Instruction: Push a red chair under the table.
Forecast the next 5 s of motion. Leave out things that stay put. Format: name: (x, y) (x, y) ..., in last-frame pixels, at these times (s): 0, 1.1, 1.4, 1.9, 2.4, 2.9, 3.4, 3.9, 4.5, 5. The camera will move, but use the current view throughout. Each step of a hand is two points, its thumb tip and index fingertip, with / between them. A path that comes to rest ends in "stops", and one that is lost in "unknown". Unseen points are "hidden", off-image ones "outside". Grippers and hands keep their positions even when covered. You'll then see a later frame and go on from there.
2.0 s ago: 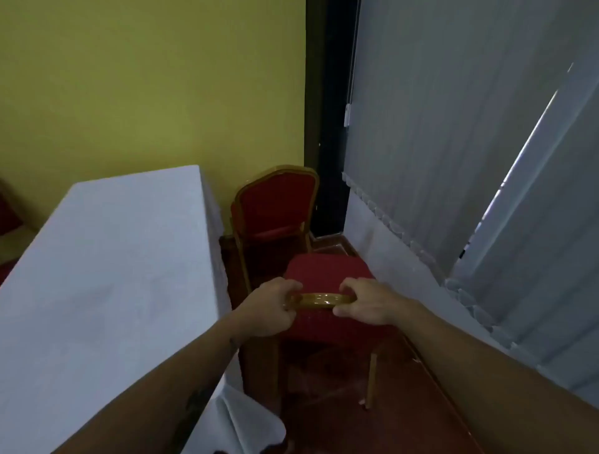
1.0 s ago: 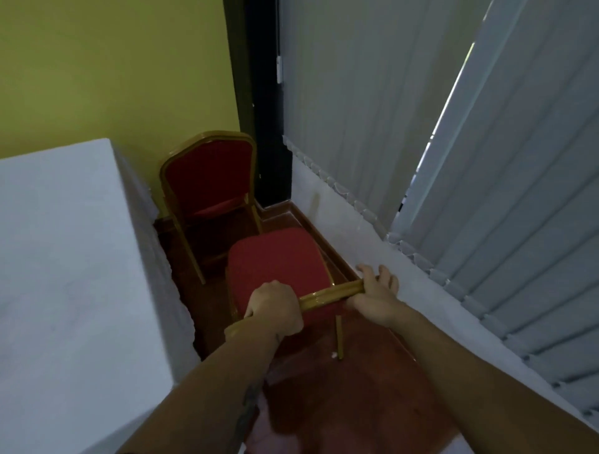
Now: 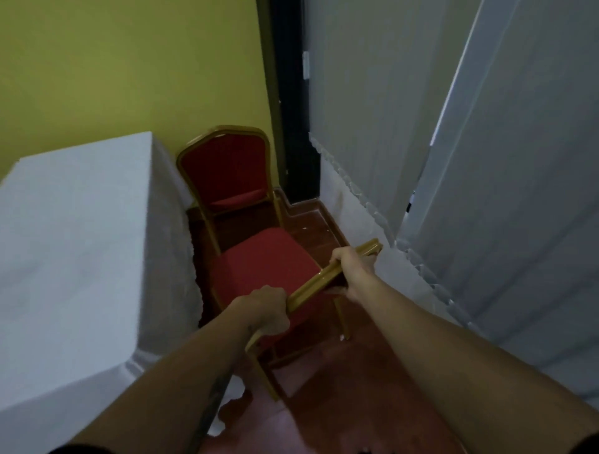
red chair with gold frame: (281, 279) (254, 272) (246, 265) (250, 266) (232, 252) (213, 253) (212, 249) (209, 237) (212, 194) (212, 194)
left hand: (281, 322)/(283, 314) (302, 287)/(293, 282) (305, 261)/(296, 262) (314, 239)/(300, 243) (286, 228)/(273, 231) (264, 226)/(251, 232) (265, 226)/(253, 230) (255, 224)/(242, 227) (228, 131)/(223, 130) (219, 138)/(213, 131)
right hand: (331, 264)/(352, 251) (312, 235)/(316, 228) (307, 215)/(312, 211) (292, 199)/(289, 194) (266, 190)/(265, 183) (245, 192)/(245, 184) (244, 191)/(244, 185) (238, 181)/(242, 181) (263, 121)/(253, 111) (246, 129)/(239, 123)

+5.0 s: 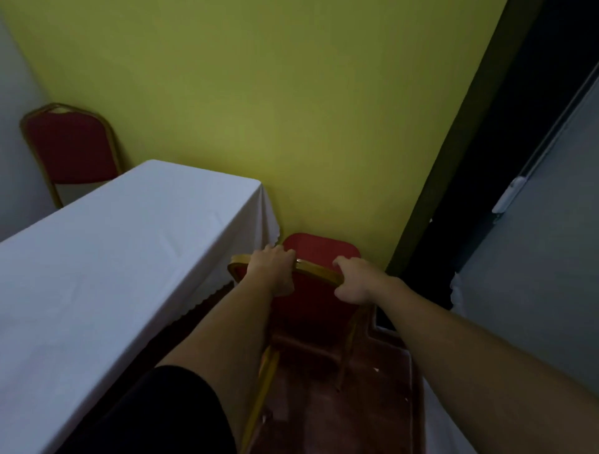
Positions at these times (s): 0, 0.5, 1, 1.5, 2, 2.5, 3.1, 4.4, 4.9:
red chair with gold frame: (316, 288) (319, 271) (325, 284) (317, 296) (315, 287) (312, 298) (286, 298) (238, 278) (237, 280)
left hand: (287, 281)/(290, 258) (292, 271)/(284, 268) (335, 300)/(321, 294) (314, 327)/(310, 316) (338, 330)/(342, 319) (351, 341)/(347, 334) (361, 320)/(350, 309) (286, 276)/(281, 272) (280, 290)/(273, 282)
right hand: (337, 290)/(336, 263) (343, 291)/(325, 280) (382, 299)/(357, 304) (405, 309)/(395, 303) (376, 296)/(385, 298) (402, 290)/(403, 287) (375, 256)/(375, 258) (296, 224)/(294, 225) (292, 223)/(303, 230)

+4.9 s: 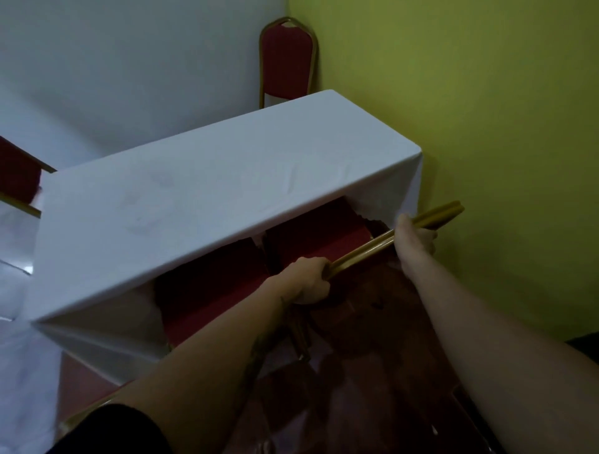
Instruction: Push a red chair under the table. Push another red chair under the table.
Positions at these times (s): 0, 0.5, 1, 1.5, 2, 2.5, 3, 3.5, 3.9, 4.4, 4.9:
red chair with gold frame: (213, 292) (198, 301) (175, 308) (168, 296) (194, 306) stops
red chair with gold frame: (328, 242) (305, 235) stops
red chair with white-wrapped legs: (19, 176) (19, 176) (19, 176) (19, 176) (19, 176) (19, 176) (19, 176) (19, 176) (19, 157) (43, 156) (80, 142)
left hand: (329, 284)/(333, 270) (256, 346)/(256, 325) (176, 378)/(176, 369) (167, 354)/(184, 323) (7, 280)/(37, 273) outside outside outside outside outside outside
right hand: (398, 219)/(414, 233) (279, 300)/(290, 302) (250, 315)/(264, 310) (231, 283)/(248, 289) (86, 242)/(99, 229) outside outside outside outside outside outside

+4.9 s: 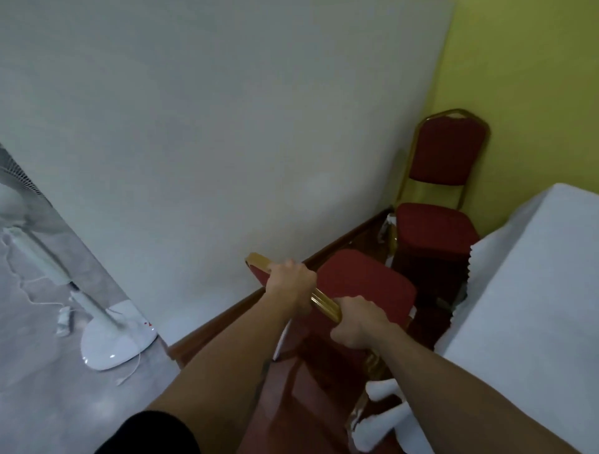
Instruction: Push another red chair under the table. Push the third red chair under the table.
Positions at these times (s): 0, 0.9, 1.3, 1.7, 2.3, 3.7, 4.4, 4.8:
red chair with white-wrapped legs: (346, 290) (364, 277) (366, 288) (368, 305) (377, 307) (428, 308) (429, 299) (426, 276)
left hand: (304, 299)/(303, 288) (338, 249)/(318, 257) (305, 239)/(293, 236) (305, 228)/(297, 218) (334, 205)/(331, 207) (405, 184)/(403, 189) (414, 162)/(407, 170) (387, 135)/(387, 135)
right hand: (336, 331)/(330, 316) (376, 296)/(379, 294) (311, 291)/(314, 289) (280, 278)/(297, 283) (302, 253)/(331, 222) (365, 209)/(394, 216) (389, 181)/(405, 180) (402, 143)/(416, 138)

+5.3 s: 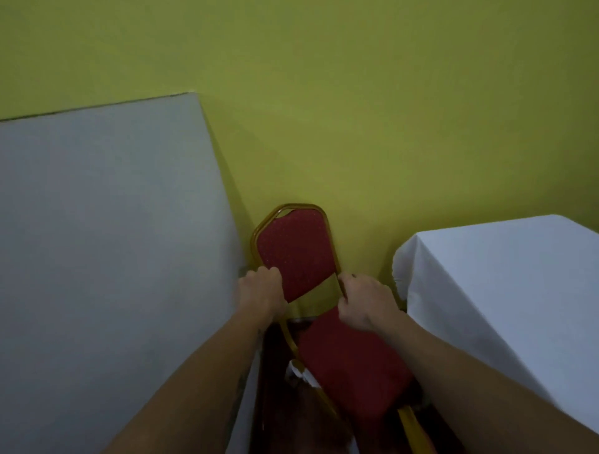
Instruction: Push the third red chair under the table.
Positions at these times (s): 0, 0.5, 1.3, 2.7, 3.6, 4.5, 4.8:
red chair with white-wrapped legs: (323, 314) (323, 314) (318, 304) (348, 311) (390, 328) (400, 337) (409, 347)
left hand: (284, 294)/(275, 281) (260, 238)/(252, 212) (270, 248)/(259, 231) (288, 225)/(285, 226) (328, 258)/(321, 251) (350, 279)/(332, 267) (357, 283)/(339, 270)
right hand: (342, 296)/(340, 280) (294, 230)/(297, 216) (266, 216)/(292, 212) (263, 249)/(296, 244) (310, 288)/(339, 269) (348, 317)/(351, 298) (367, 361)/(375, 343)

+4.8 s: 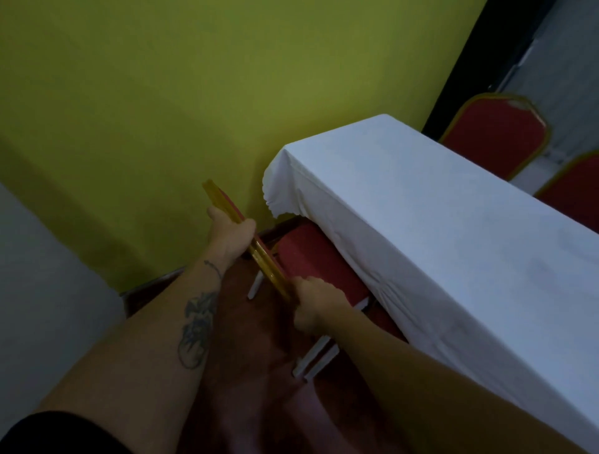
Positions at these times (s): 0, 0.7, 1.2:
red chair with white-wrapped legs: (379, 323) (388, 317) (373, 337)
red chair with white-wrapped legs: (298, 262) (307, 249) (306, 247)
left hand: (253, 222)/(220, 210) (287, 249)/(268, 238) (292, 243)/(285, 246)
right hand: (291, 310)/(291, 285) (322, 313)/(329, 299) (324, 297)/(334, 282)

